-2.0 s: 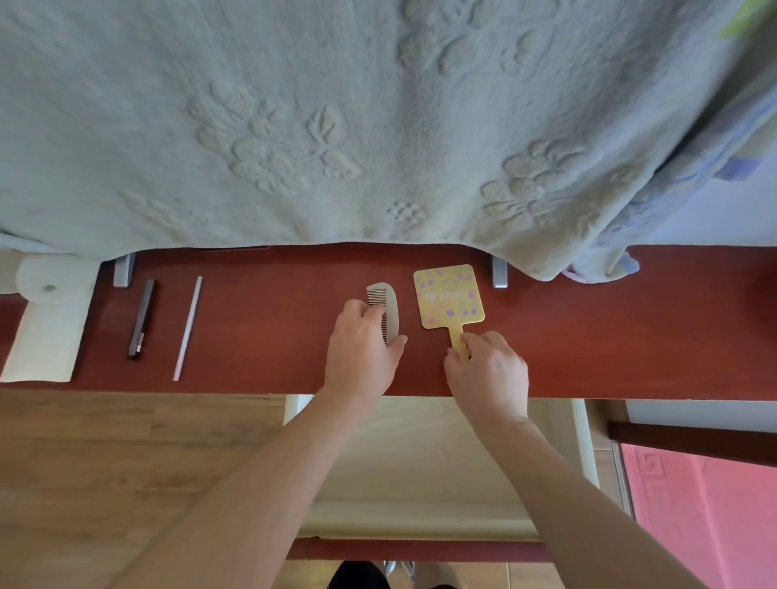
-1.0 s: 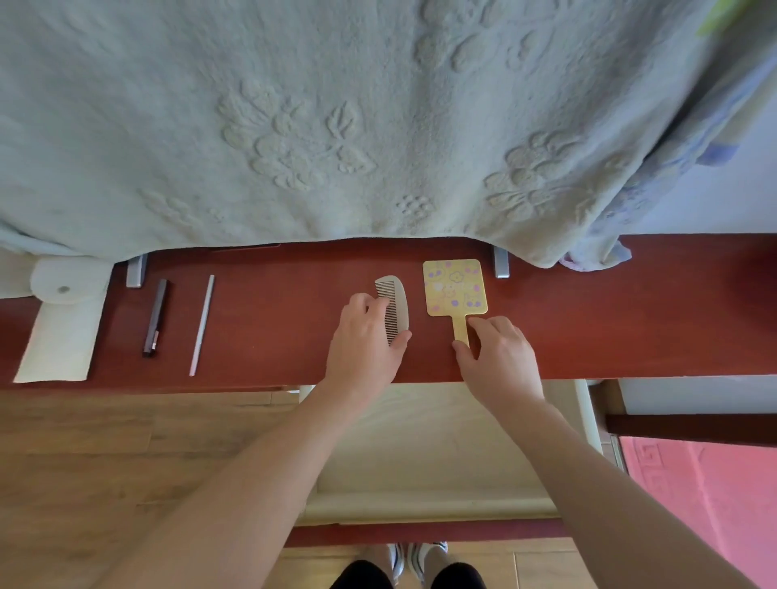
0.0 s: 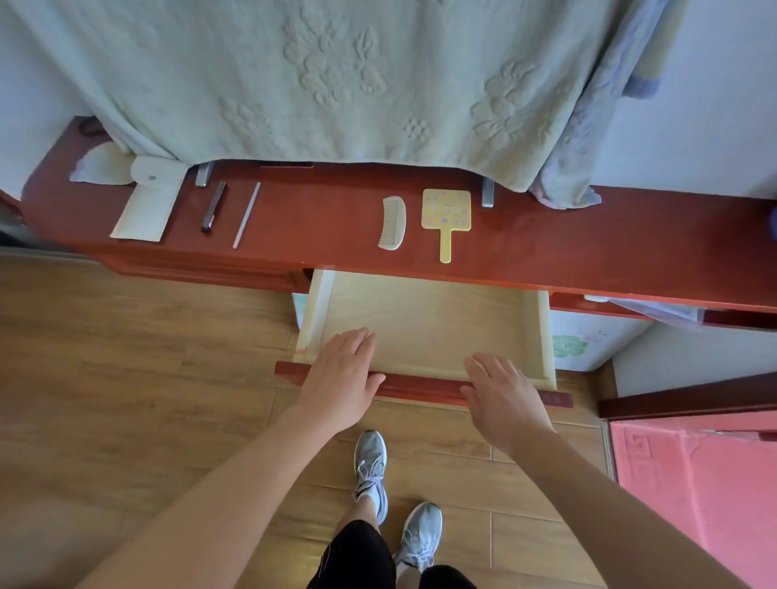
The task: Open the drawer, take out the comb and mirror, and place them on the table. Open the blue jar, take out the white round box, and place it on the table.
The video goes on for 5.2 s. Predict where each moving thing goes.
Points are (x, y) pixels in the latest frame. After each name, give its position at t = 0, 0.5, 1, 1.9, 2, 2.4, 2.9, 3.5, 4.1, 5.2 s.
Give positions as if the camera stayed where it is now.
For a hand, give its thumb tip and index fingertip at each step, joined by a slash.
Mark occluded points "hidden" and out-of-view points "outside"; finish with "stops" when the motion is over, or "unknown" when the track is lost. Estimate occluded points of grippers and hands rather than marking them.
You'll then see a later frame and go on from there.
wooden drawer with red front: (425, 338) (424, 338) (425, 322) (423, 304) (422, 303) (423, 301) (422, 291) (421, 287) (428, 291) (428, 291)
left hand: (384, 371)/(374, 329) (356, 386)/(357, 375) (361, 345)/(361, 341) (373, 311)/(357, 247) (374, 310)/(357, 246) (370, 298)/(354, 252) (370, 280)/(356, 258) (371, 277)/(355, 262) (382, 272)/(364, 247) (416, 210)/(398, 201)
right hand: (470, 393)/(471, 372) (488, 413)/(474, 398) (485, 375)/(473, 362) (468, 317)/(490, 256) (468, 314)/(489, 255) (476, 307)/(491, 265) (488, 292)/(491, 270) (488, 288)/(491, 272) (478, 278)/(491, 254) (595, 238)/(602, 245)

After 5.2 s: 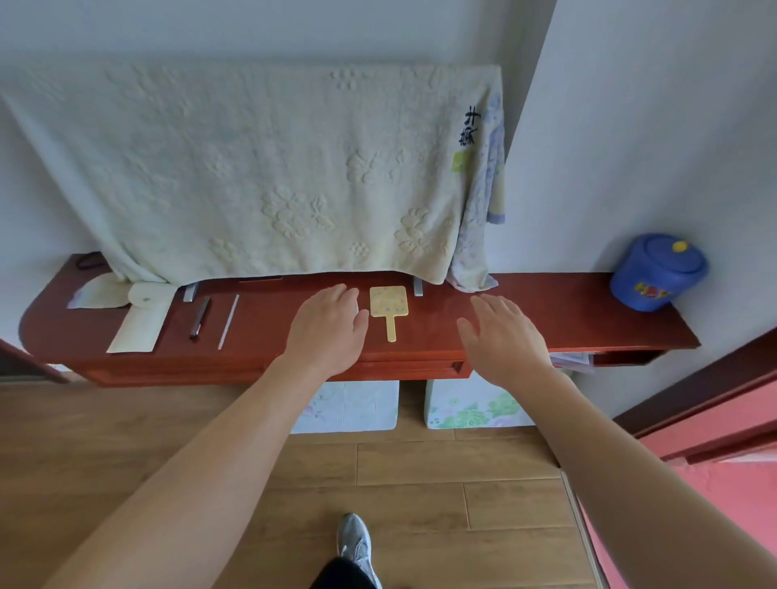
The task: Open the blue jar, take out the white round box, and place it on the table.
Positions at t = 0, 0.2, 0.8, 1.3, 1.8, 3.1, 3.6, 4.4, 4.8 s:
blue jar lid with yellow knob: (674, 254) (674, 254) (674, 254) (674, 254) (674, 254) (674, 254) (688, 258) (663, 244) (622, 262)
left hand: (360, 310)/(349, 304) (353, 306)/(344, 296) (403, 281)/(399, 271) (518, 289)/(513, 273) (587, 266)/(587, 250) (683, 242)/(686, 230) (682, 246)/(677, 251) (655, 233)/(654, 236) (612, 249)/(612, 253)
right hand: (465, 316)/(474, 320) (465, 315)/(476, 312) (514, 311)/(531, 310) (648, 325)/(667, 317) (709, 318)/(714, 327) (704, 270)/(722, 262) (691, 270)/(709, 265) stops

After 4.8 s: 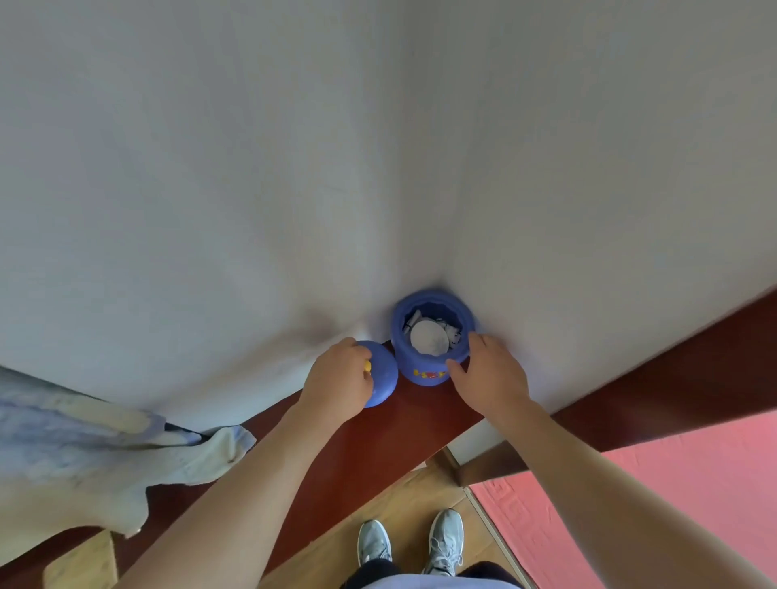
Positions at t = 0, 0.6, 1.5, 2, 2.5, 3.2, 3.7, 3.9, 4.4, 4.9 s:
blue jar lid with yellow knob: (374, 372) (382, 382) (386, 386) (379, 388) stops
white round box: (429, 338) (429, 338) (429, 338) (429, 338) (429, 338) (447, 336) (430, 321) (413, 333) (350, 403) (331, 412)
left hand: (354, 362)/(354, 373) (371, 372)/(371, 367) (383, 372)/(379, 352) (430, 330)/(431, 312) (439, 327)/(434, 326) (429, 334)/(436, 334) (408, 314)/(412, 307) (386, 327)/(390, 323) (329, 394)/(337, 387) (316, 401)/(326, 397)

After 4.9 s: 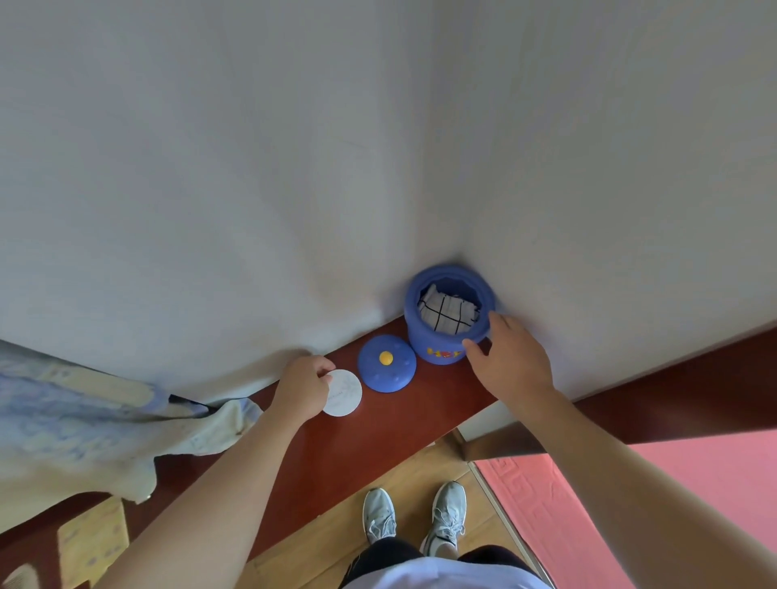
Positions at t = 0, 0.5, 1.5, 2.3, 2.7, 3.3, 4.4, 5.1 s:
blue jar lid with yellow knob: (386, 363) (386, 363) (392, 363) (390, 355) (396, 342) (445, 297) (459, 302) (450, 301)
left hand: (324, 377)/(334, 372) (326, 376)/(334, 368) (388, 361)/(390, 344) (373, 350)/(382, 350) (378, 332)/(392, 328) (434, 288)/(444, 282) (455, 301)/(458, 284) (432, 300)/(429, 275)
right hand: (469, 338)/(494, 308) (469, 337)/(494, 306) (469, 336)/(493, 306) (468, 334)/(491, 307) (468, 336)/(488, 313) (466, 337)/(484, 318) (465, 337)/(481, 317) (466, 322)/(485, 294)

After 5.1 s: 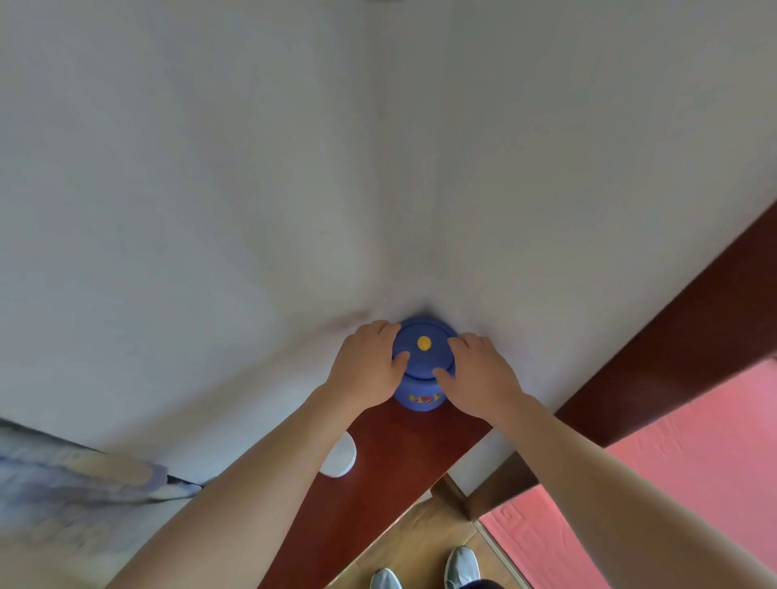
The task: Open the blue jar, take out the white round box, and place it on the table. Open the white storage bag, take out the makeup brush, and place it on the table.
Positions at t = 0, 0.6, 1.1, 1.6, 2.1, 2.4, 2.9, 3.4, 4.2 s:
left hand: (405, 348)/(400, 328) (370, 365)/(362, 347) (367, 448)/(352, 426) (240, 542)/(244, 496) outside outside outside outside outside
right hand: (437, 364)/(450, 338) (451, 365)/(457, 334) (468, 432)/(473, 401) (366, 547)/(386, 498) outside outside outside outside outside

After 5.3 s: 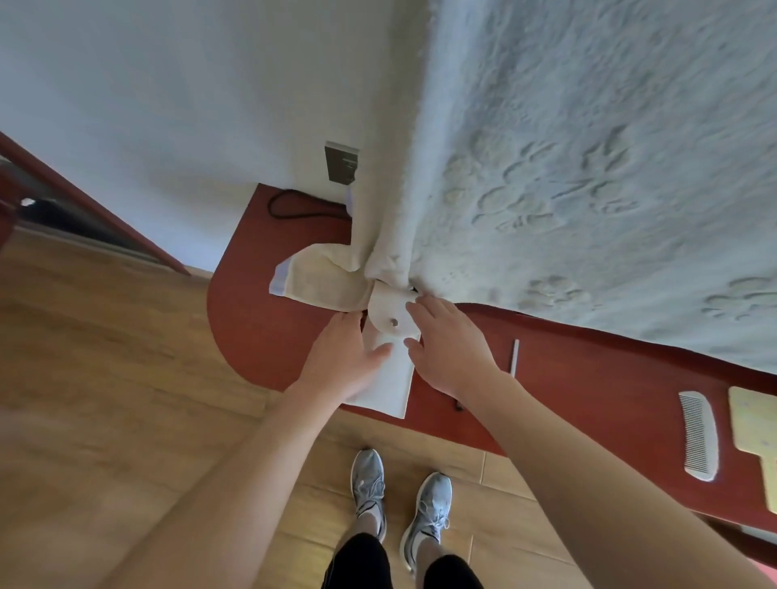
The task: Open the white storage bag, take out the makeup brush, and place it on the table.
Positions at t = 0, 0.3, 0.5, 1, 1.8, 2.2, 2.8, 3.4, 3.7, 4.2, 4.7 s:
white storage bag with snap flap: (390, 355) (389, 355) (386, 358) (445, 397) (577, 427) (569, 427) (552, 406) (551, 406) (542, 405) (525, 412) (488, 419)
makeup brush: hidden hidden hidden hidden hidden hidden hidden hidden hidden (595, 330) (609, 309)
left hand: (390, 343)/(368, 316) (393, 347)/(380, 327) (390, 352)/(387, 338) (448, 392)/(446, 370) (561, 430)/(555, 385) (550, 450)/(554, 397) (547, 436)/(542, 388) (544, 430)/(549, 385) (534, 431)/(540, 387) (520, 433)/(526, 392) (473, 435)/(484, 403)
right hand: (409, 338)/(409, 306) (403, 335)/(404, 308) (402, 335)/(402, 308) (471, 367)/(463, 356) (681, 322)/(667, 301) (675, 272)/(668, 247) (674, 298)/(692, 258) (603, 351)/(598, 336) (595, 344)/(600, 349) (633, 294)/(627, 296) (699, 256)/(683, 252)

